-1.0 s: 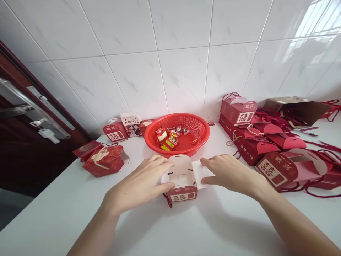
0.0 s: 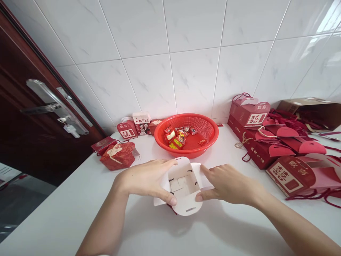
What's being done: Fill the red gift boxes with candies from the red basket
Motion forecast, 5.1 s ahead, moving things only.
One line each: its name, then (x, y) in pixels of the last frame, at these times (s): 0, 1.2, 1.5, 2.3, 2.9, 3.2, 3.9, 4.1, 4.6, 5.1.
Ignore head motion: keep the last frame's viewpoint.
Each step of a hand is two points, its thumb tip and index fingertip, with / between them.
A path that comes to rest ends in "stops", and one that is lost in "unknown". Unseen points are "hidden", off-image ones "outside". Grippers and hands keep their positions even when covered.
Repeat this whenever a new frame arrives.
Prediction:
red double-happiness gift box with cord handles: (183, 188) (186, 182) stops
yellow and red candy packet: (176, 144) (176, 144) (176, 144) (180, 142) (183, 123) (194, 121) (195, 135) (205, 135) stops
right hand: (193, 195)/(206, 179) (198, 187)/(201, 162) (197, 176)/(202, 157) (191, 125)/(191, 129) (194, 122)/(195, 123) (198, 117)/(198, 121) (202, 125)/(198, 123) (201, 124)/(198, 122) (199, 124)/(199, 122) (190, 121)/(190, 118)

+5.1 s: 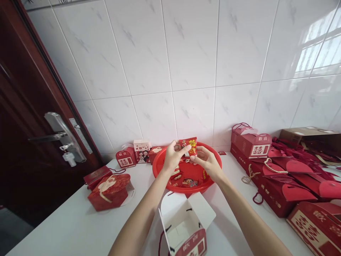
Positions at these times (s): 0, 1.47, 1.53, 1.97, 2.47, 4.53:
red candy packet with wedding couple print: (188, 147) (192, 148) (194, 147) (196, 147) (196, 147) (214, 142)
red and cream candy packet: (175, 174) (175, 174) (175, 174) (176, 177) (183, 161) (182, 179)
left hand: (190, 145)/(185, 144) (177, 150)/(178, 151) (178, 158)/(180, 157) (175, 184)/(180, 175) (179, 161)/(185, 149) (193, 157)/(192, 153)
right hand: (191, 156)/(190, 150) (197, 158)/(196, 150) (198, 157)/(197, 149) (199, 156)/(199, 149) (199, 156)/(199, 149) (213, 143)/(210, 140)

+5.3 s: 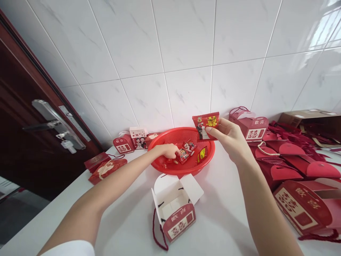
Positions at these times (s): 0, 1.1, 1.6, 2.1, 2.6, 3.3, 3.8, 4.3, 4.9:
red candy packet with wedding couple print: (206, 126) (202, 129) (200, 131) (200, 131) (203, 130) (200, 131) (201, 130) (204, 129) (205, 129)
small red and white wrapped candies: (184, 154) (178, 151) (181, 155) (182, 155) (182, 154) (177, 157) (180, 149) (185, 154) (176, 164)
left hand: (172, 161)/(176, 164) (178, 156)/(183, 148) (169, 157)/(176, 155) (184, 170)/(193, 168) (179, 160)/(184, 158) (180, 148)/(183, 146) (180, 149)/(186, 140) (197, 147)/(196, 144) (181, 167)/(185, 161)
right hand: (205, 127)/(203, 123) (201, 129)/(199, 126) (199, 131)/(197, 128) (199, 132)/(198, 128) (202, 130)/(200, 128) (200, 133)/(199, 130) (201, 133)/(200, 129) (204, 131)/(203, 129) (204, 132)/(203, 127)

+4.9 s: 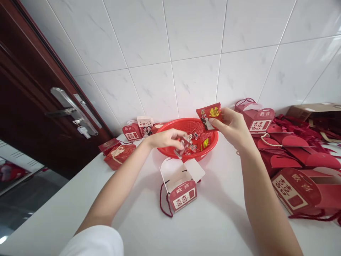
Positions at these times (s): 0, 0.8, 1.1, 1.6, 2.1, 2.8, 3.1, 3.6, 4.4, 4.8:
red double-happiness gift box with cord handles: (180, 188) (177, 194) (176, 193) (176, 193) (187, 198) (193, 193) (194, 194) (194, 203) (197, 195) (259, 153)
red candy packet with wedding couple print: (209, 117) (172, 192) (172, 192) hidden hidden hidden hidden hidden hidden hidden
left hand: (186, 150)/(189, 146) (157, 193)/(169, 171) (158, 193)/(171, 171) (165, 186)/(175, 167) (186, 183)/(181, 181) (191, 195)/(192, 179) (193, 191)/(195, 176) (179, 182)/(191, 159) (190, 215)/(203, 172) (178, 179)/(185, 159)
right hand: (208, 119)/(208, 116) (178, 166)/(171, 157) (184, 167)/(186, 164) (171, 212)/(177, 195) (189, 197)/(194, 184) (205, 186)/(218, 191) (215, 170)/(222, 168) (200, 170)/(207, 167) (202, 166)/(202, 171) (284, 106)/(282, 113)

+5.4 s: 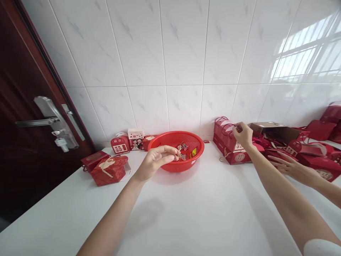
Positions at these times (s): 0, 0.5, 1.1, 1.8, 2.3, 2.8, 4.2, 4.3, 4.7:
dark red gift box with cord handles: (94, 161) (94, 161) (94, 161) (94, 161) (121, 147) (149, 132) (185, 193) (183, 193) (186, 193)
left hand: (175, 157)/(177, 154) (180, 161)/(182, 160) (185, 163)/(186, 163) (114, 147)/(108, 148) unknown
right hand: (234, 127)/(235, 128) (238, 128)/(237, 127) (234, 125)/(238, 125) outside (171, 246)/(177, 252) (186, 154)/(187, 145) (191, 176)/(190, 172) (193, 176)/(193, 171) (199, 178)/(199, 178)

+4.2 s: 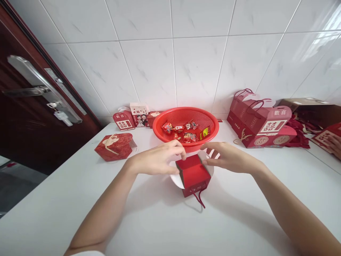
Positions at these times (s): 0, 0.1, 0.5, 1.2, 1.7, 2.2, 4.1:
dark red gift box with cord handles: (193, 176) (191, 175) (195, 175) (193, 172) (193, 174) (191, 183) (191, 170)
left hand: (178, 170)/(182, 164) (173, 175)/(177, 168) (174, 176)/(176, 182) (182, 171)/(194, 153) (182, 174)/(196, 151) (187, 193)/(180, 172) (191, 141)/(194, 135)
right hand: (202, 161)/(201, 155) (205, 160)/(204, 155) (211, 163)/(211, 162) (220, 182)/(207, 186) (220, 210)/(202, 206) (215, 209)/(215, 209) (197, 118)/(197, 115)

